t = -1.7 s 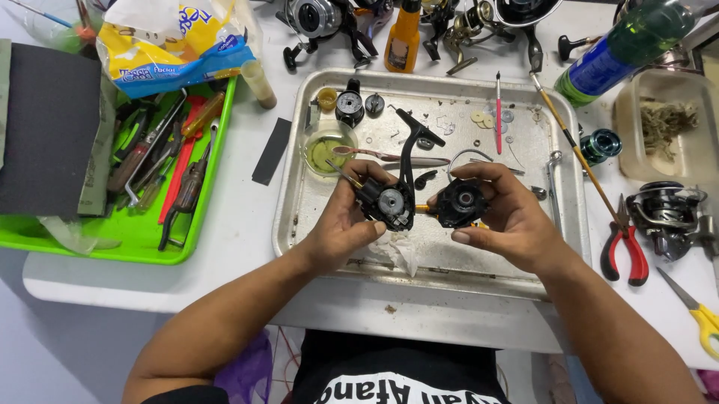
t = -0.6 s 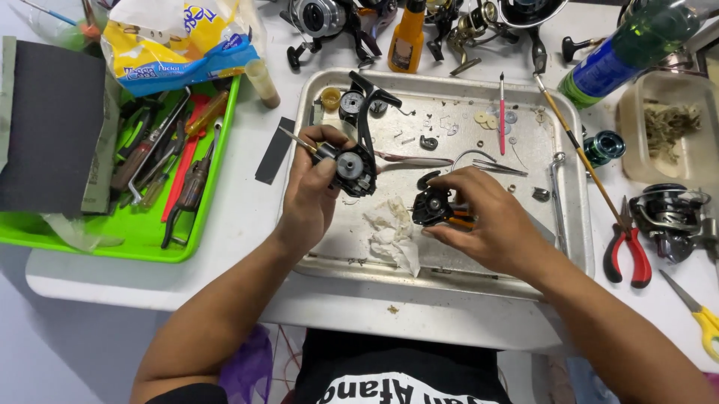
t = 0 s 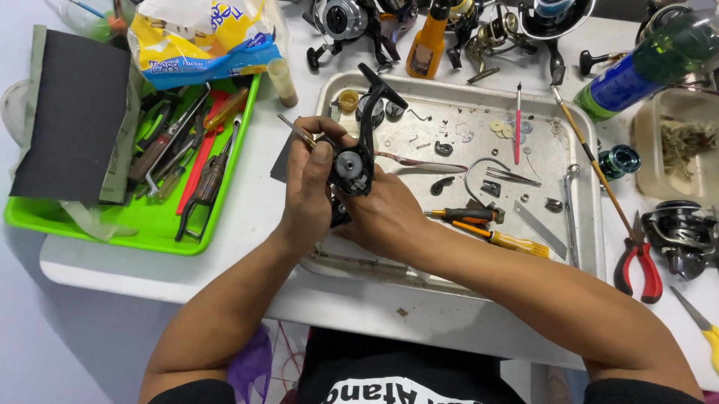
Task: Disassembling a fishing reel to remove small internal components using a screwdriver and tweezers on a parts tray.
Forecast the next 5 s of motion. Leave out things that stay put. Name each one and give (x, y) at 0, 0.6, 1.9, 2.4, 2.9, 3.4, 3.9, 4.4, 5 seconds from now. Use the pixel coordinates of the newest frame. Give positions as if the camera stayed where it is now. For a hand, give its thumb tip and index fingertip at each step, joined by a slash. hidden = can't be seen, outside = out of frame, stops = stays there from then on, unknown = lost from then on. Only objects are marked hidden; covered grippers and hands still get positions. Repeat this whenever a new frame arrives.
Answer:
black fishing reel body: (352, 164) (385, 206) (438, 223) (401, 176) (400, 177) (402, 175) (383, 159) (395, 170) (375, 159)
black reel side cover: (338, 212) hidden (353, 214) stops
yellow-handled screwdriver: (500, 239) (500, 239) (500, 239) (500, 239) (500, 239) (520, 241) (504, 224) (508, 213) (522, 217)
thin metal reel shaft: (297, 129) (353, 152) (426, 171) (361, 125) (360, 126) (359, 128) (333, 116) (349, 143) hidden
round silver drive gear: (348, 166) (385, 206) (443, 225) (400, 176) (399, 177) (402, 176) (383, 159) (395, 171) hidden
left hand: (325, 151)/(344, 135) (354, 172)/(383, 159) (420, 177)/(472, 192) (373, 143)/(422, 140) (372, 141)/(414, 136) (377, 141)/(410, 141) (357, 128)/(393, 122) (384, 155)/(402, 138) (410, 168)/(404, 151)
right hand: (339, 225)/(341, 192) (457, 181)/(440, 177) (499, 180)/(480, 195) (510, 173)/(505, 179) (474, 219)/(477, 203) (506, 254)/(521, 244) (477, 237)/(461, 214) (470, 235)/(453, 206) (495, 235)/(480, 211)

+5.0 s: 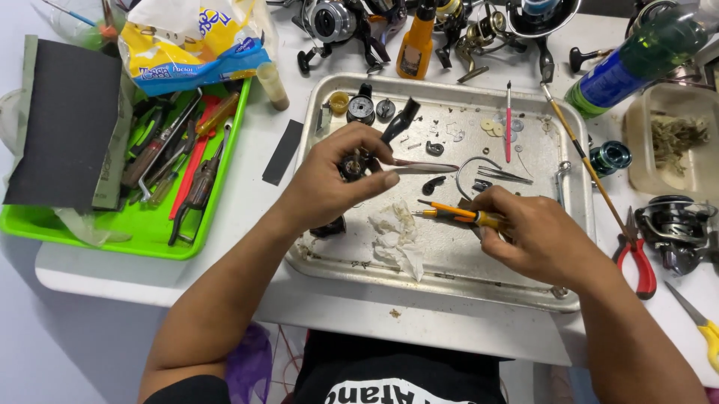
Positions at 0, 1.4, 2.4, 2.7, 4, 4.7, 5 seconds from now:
black fishing reel body: (356, 163) (380, 188) (380, 194) (389, 207) (369, 182) (367, 179) (363, 174)
yellow-handled screwdriver: (483, 219) (473, 220) (459, 215) hidden (571, 239) (448, 220) (445, 214)
crumpled white tissue: (397, 239) (416, 218) (419, 224) (439, 230) (527, 262) hidden hidden
left hand: (390, 171)/(385, 155) (411, 204)/(405, 195) (417, 202)/(412, 200) (426, 219)/(421, 205) (370, 157)/(389, 155) (357, 153)/(385, 146) (362, 155)/(377, 146)
right hand: (483, 236)/(467, 211) (465, 224)/(453, 211) (465, 225)/(462, 210) (470, 231)/(457, 217) (550, 263)/(562, 249) (466, 241)/(451, 206) (461, 234)/(446, 205)

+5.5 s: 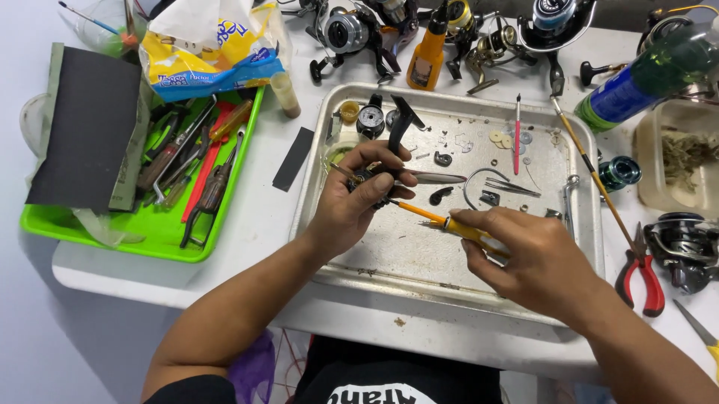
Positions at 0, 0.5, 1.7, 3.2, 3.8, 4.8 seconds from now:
black fishing reel body: (376, 183) (379, 183) (378, 184) (387, 196) (389, 199) (391, 200)
thin metal reel shaft: (340, 169) hidden (356, 174) (359, 158) (364, 163) (368, 159)
left hand: (386, 178)/(396, 165) (407, 191)/(412, 180) (399, 186)/(412, 182) (394, 168)/(403, 172) (396, 170)/(408, 174) (397, 167)/(412, 174)
right hand: (466, 249)/(453, 219) (460, 250)/(448, 225) (455, 231)/(435, 219) (476, 226)/(479, 194) (474, 243)/(481, 192) (486, 238)/(483, 194)

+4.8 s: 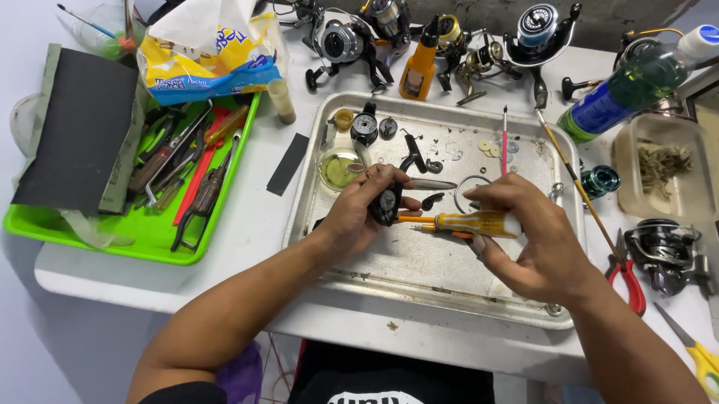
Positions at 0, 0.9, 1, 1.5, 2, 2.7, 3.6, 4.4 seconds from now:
right hand: (476, 238)/(473, 195) (467, 232)/(476, 193) (472, 233)/(473, 200) (475, 232)/(475, 183) (486, 232)/(480, 199) (485, 228)/(484, 211) (475, 237)/(477, 206) (474, 248)/(469, 216)

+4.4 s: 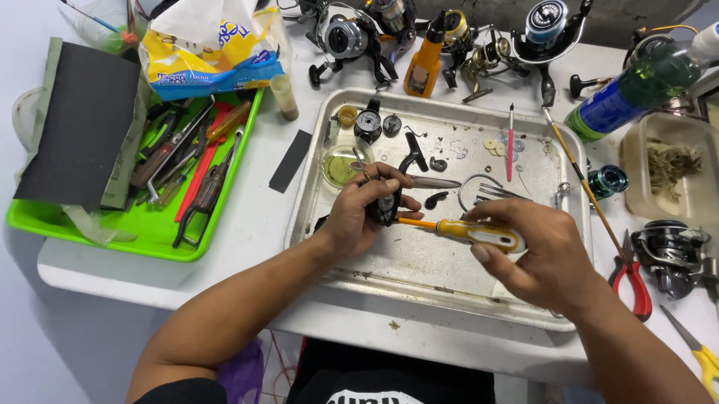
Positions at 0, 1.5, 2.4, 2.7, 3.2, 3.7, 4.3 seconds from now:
black fishing reel body: (384, 204) (390, 210) (394, 258) (391, 241) (379, 205) (398, 259) (403, 270)
yellow-handled screwdriver: (452, 229) (499, 205) (570, 215) (576, 222) (581, 157) (514, 202) (521, 180)
thin metal reel shaft: (361, 164) (367, 163) (403, 278) (389, 237) (359, 152) (419, 220) (453, 222)
round silver drive gear: (386, 203) (391, 207) hidden hidden (382, 204) (398, 260) (402, 271)
left hand: (397, 180)/(401, 180) (404, 187)/(407, 187) (395, 278)/(393, 275) (409, 270)/(408, 263) (372, 157)/(412, 179) (396, 204)/(423, 251) (424, 214)/(422, 284)
right hand: (480, 249)/(475, 215) (527, 227)/(535, 200) (620, 196)/(610, 175) (634, 199)/(618, 179) (619, 173)/(634, 151) (491, 213)/(489, 200) (484, 197)/(484, 198)

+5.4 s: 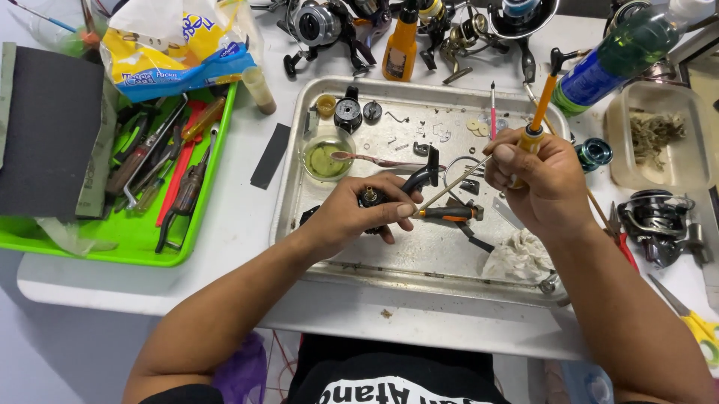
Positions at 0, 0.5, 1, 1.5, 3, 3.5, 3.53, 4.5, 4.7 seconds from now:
black fishing reel body: (375, 199) (359, 179) (344, 167) (331, 160) (380, 192) (392, 203) (392, 203) (367, 191) (369, 193)
yellow-handled screwdriver: (530, 139) (526, 145) (501, 158) (579, 119) (453, 195) (431, 205) (432, 203) (461, 179) (457, 184)
thin metal reel shaft: (454, 185) (438, 170) (426, 167) (489, 115) (437, 248) stops
round silver drive gear: hidden hidden hidden hidden (383, 192) (399, 193) (400, 194) (429, 196) (427, 202)
left hand: (409, 210)/(416, 210) (396, 190)/(397, 191) (381, 171)/(381, 171) (365, 150)/(366, 149) (343, 160)/(390, 152) (415, 238)/(404, 152) (414, 232)/(404, 153) (406, 200)/(401, 182) (409, 208)/(407, 186)
right hand: (500, 153)/(492, 153) (492, 159)/(485, 150) (470, 167)/(469, 154) (537, 128)/(542, 124) (429, 206)/(425, 190) (417, 212)/(416, 206) (419, 212)/(418, 206) (438, 198)/(431, 193) (436, 203)/(429, 197)

